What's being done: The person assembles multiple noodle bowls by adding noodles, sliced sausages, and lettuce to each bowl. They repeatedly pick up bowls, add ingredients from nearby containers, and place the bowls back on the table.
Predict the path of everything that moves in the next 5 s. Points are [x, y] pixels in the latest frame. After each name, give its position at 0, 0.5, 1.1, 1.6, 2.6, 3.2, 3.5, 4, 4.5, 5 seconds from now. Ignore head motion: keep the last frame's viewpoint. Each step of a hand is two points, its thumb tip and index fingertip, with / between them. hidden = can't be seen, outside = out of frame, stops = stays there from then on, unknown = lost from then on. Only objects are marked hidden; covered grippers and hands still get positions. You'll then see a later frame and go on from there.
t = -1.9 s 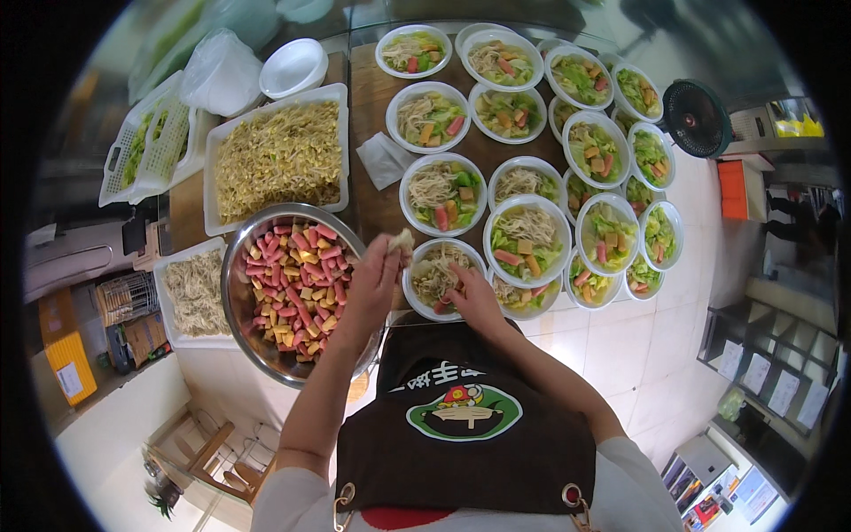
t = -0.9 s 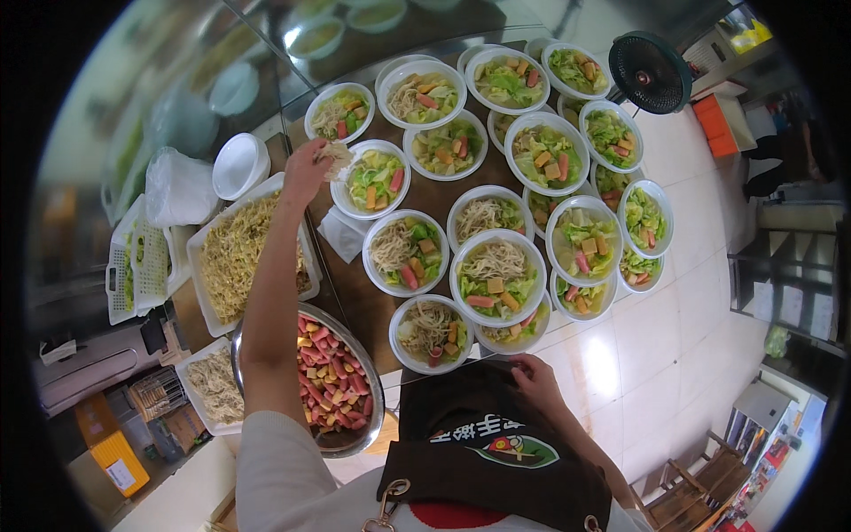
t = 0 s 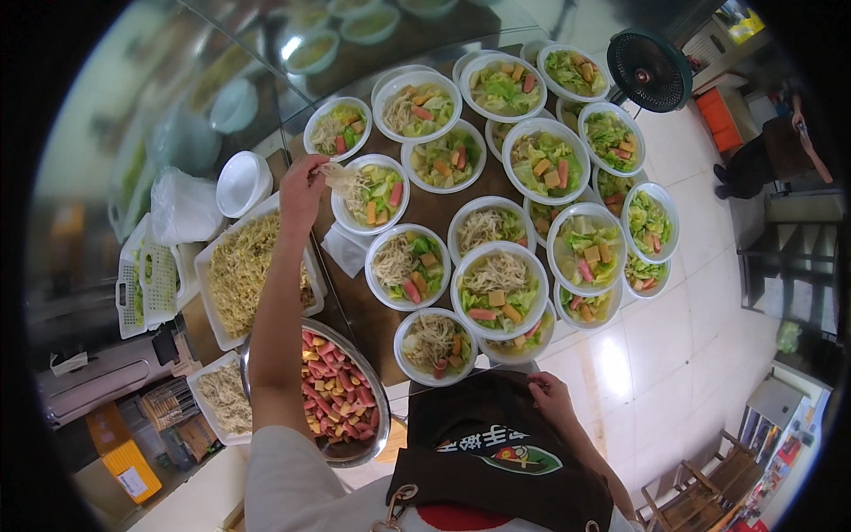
white bowl of lettuce and toppings: [338, 129] [338, 129] [338, 129] [338, 129] [314, 133] [475, 317] [461, 358] [458, 371] [438, 378] [406, 374]
bunch of pale noodles: [340, 178] [311, 145] [323, 134] [326, 137] hidden hidden hidden hidden hidden hidden
piece of lettuce: hidden hidden hidden hidden hidden hidden hidden hidden [381, 356] [310, 365]
left hand: [322, 173]/[326, 160] [289, 135]/[296, 127] [316, 127]/[314, 116] [316, 134]/[320, 124] [297, 165]/[297, 160] [408, 382]/[384, 339] [455, 353]/[451, 322] [462, 378]/[459, 350] [406, 363]/[411, 352] [296, 357]/[298, 345]
right hand: [532, 386]/[529, 381] [535, 385]/[534, 379] [544, 400]/[542, 396] [542, 397]/[540, 393] [541, 395]/[538, 389] [533, 336]/[522, 304] [519, 367]/[513, 328] [514, 370]/[497, 337] [494, 374]/[475, 340] [456, 362]/[438, 340]

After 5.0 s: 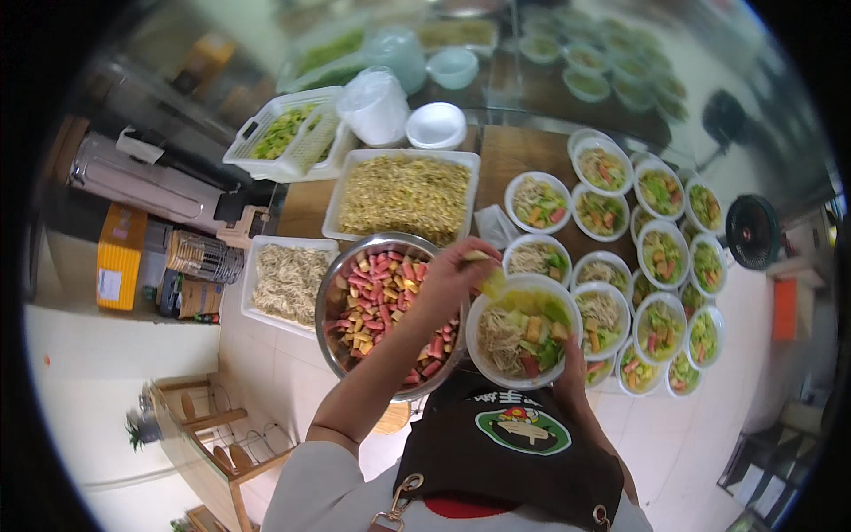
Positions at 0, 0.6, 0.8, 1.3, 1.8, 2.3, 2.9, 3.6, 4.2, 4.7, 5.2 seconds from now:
white bowl of lettuce and toppings: [524, 331] [514, 305] [508, 303] [515, 316] [519, 314] [522, 308] [519, 306] [511, 294] [539, 278] [533, 157] [531, 147]
left hand: [482, 259]/[487, 252] [395, 184]/[405, 181] [500, 285]/[504, 265] [522, 314]/[520, 288] [529, 307]/[538, 284] [526, 294]/[541, 276] [523, 294]/[536, 288] [505, 292]/[521, 275] [504, 264]/[505, 239] [506, 171]/[505, 161] [509, 160]/[505, 157]
right hand: [571, 338]/[555, 323] [563, 314]/[546, 300] [552, 315]/[541, 296] [559, 326]/[546, 310] [567, 322]/[547, 304] [568, 314]/[547, 300] [568, 310]/[545, 297] [561, 300]/[544, 294] [581, 292]/[559, 282] [620, 312]/[620, 297] [631, 396]/[626, 387]

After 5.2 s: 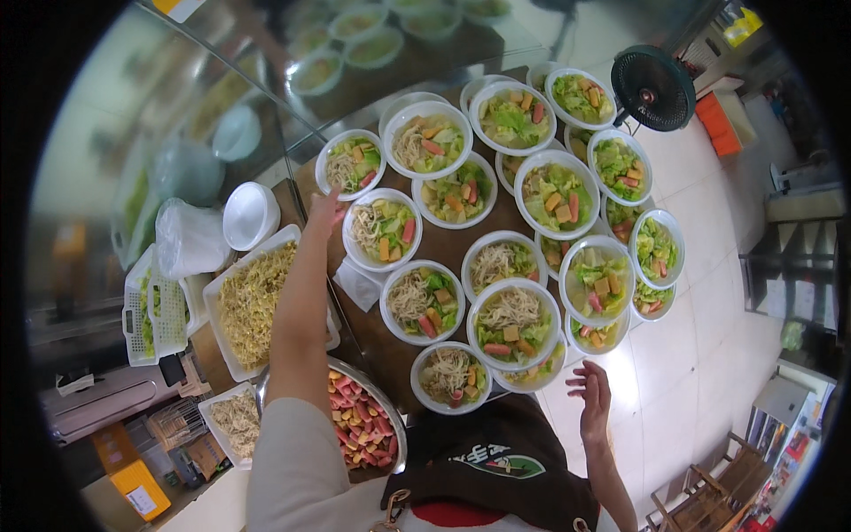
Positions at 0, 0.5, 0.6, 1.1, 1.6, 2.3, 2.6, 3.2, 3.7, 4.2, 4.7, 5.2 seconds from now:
white bowl of lettuce and toppings: [513, 325] [516, 323] [515, 324] [481, 369] [444, 399] [439, 396] [475, 385] [477, 379] [424, 326] [352, 177] stops
white bowl of lettuce and toppings: [427, 140] [427, 140] [427, 140] [427, 140] [427, 140] [427, 140] [427, 140] [427, 140] [427, 140] [427, 140] [427, 140] [450, 201]
bunch of pale noodles: hidden hidden hidden [472, 362] [431, 401] [255, 415] [188, 427] hidden hidden hidden hidden hidden
left hand: [338, 192]/[334, 190] [475, 323]/[472, 308] [477, 326]/[471, 308] [449, 379]/[453, 355] [408, 414]/[413, 402] [235, 418]/[232, 400] [188, 431]/[190, 424] [358, 400]/[350, 381] [401, 345]/[394, 321] [346, 208]/[342, 200] [416, 183]/[420, 185] [439, 240]/[430, 223]
right hand: [596, 378]/[588, 365] [547, 357]/[546, 343] [539, 354]/[541, 338] [509, 399]/[508, 364] [483, 415]/[477, 372] [486, 411]/[476, 378] [518, 400]/[509, 374] [513, 398]/[512, 370] [489, 373]/[487, 346] [548, 395]/[543, 383] [561, 392]/[553, 383] [551, 382]/[545, 371]

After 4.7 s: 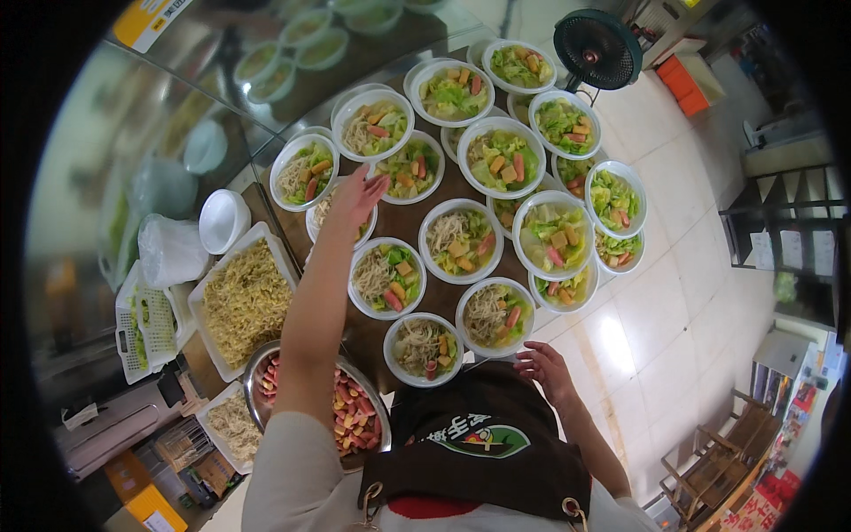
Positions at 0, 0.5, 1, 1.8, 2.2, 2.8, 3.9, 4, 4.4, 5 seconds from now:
white bowl of lettuce and toppings: [372, 125] [391, 177] [355, 356] [314, 366] [277, 411] [292, 411] [350, 246] stops
bunch of pale noodles: hidden hidden hidden [205, 464] [266, 415] [279, 413] hidden hidden hidden hidden
left hand: [366, 168]/[370, 170] [390, 216]/[381, 202] [258, 410]/[251, 400] [204, 461]/[201, 457] [274, 429]/[264, 416] [279, 424]/[268, 406] [293, 408]/[286, 407] [295, 405]/[288, 405] [308, 398]/[305, 397] [429, 353]/[435, 337]
right hand: [535, 352]/[527, 346] [521, 343]/[515, 333] [404, 332]/[397, 328] [363, 340]/[359, 328] [321, 378]/[318, 368] [336, 382]/[329, 368] [388, 236]/[389, 232] [387, 232]/[389, 229] [428, 269]/[430, 258] [527, 327]/[526, 321]

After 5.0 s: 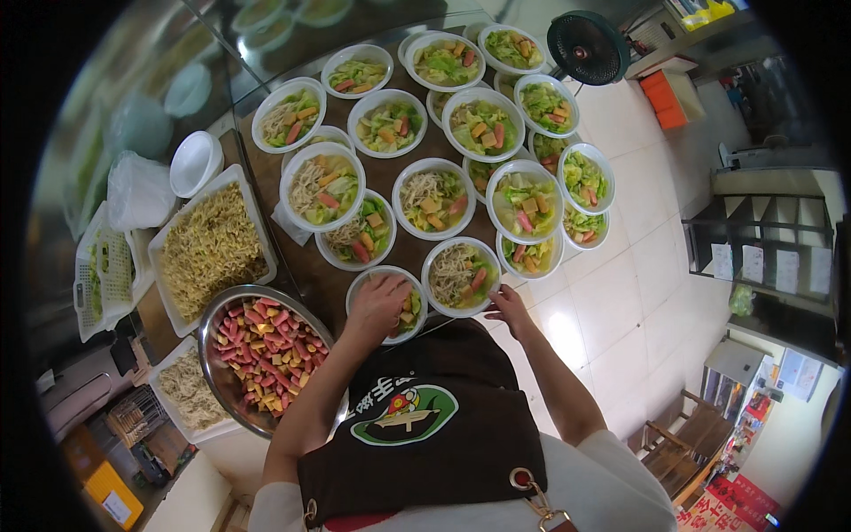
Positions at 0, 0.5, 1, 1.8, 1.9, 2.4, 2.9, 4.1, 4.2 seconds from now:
white bowl of lettuce and toppings: [524, 202] [524, 202] [523, 198] [337, 293] [323, 300] [305, 315] [279, 344] [265, 362] [264, 364]
bunch of pale noodles: hidden hidden hidden [209, 384] [206, 388] [174, 413] [163, 409] stops
left hand: [395, 306]/[402, 289] [395, 281]/[399, 275] [397, 281]/[404, 269] [226, 386]/[215, 379] [220, 393]/[211, 385] [173, 422]/[168, 415] [160, 414]/[154, 408] [160, 422]/[152, 415] [158, 424]/[151, 417]
right hand: [490, 293]/[489, 289] [479, 298]/[479, 285] [528, 230]/[523, 226] [396, 297]/[391, 275] [379, 300]/[376, 281] [365, 309]/[359, 290] [338, 332]/[333, 317] [326, 352]/[318, 334] [323, 354]/[315, 336]

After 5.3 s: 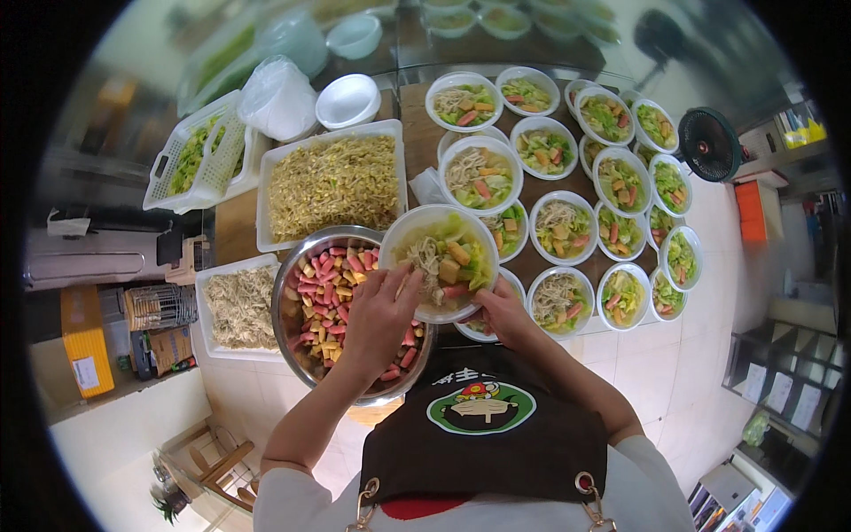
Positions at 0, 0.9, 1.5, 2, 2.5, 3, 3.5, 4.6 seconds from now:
white bowl of lettuce and toppings: [439, 263] [455, 286] [429, 277] [435, 250] [459, 270] [483, 286] [491, 258] [493, 256]
piece of lettuce: hidden [470, 288] [230, 147] hidden hidden hidden hidden hidden
left hand: [413, 305]/[421, 283] [455, 287]/[467, 278] [211, 162]/[213, 153] [408, 232]/[426, 216] [454, 262]/[467, 248] [455, 277]/[463, 264] [431, 289]/[438, 276] [441, 304]/[446, 293]
right hand: [468, 298]/[457, 274] [478, 307]/[478, 282] [468, 308]/[466, 281] [471, 282]/[470, 254] [479, 297]/[478, 266] [492, 313]/[486, 289] [499, 287]/[499, 274] [587, 320]/[593, 314]

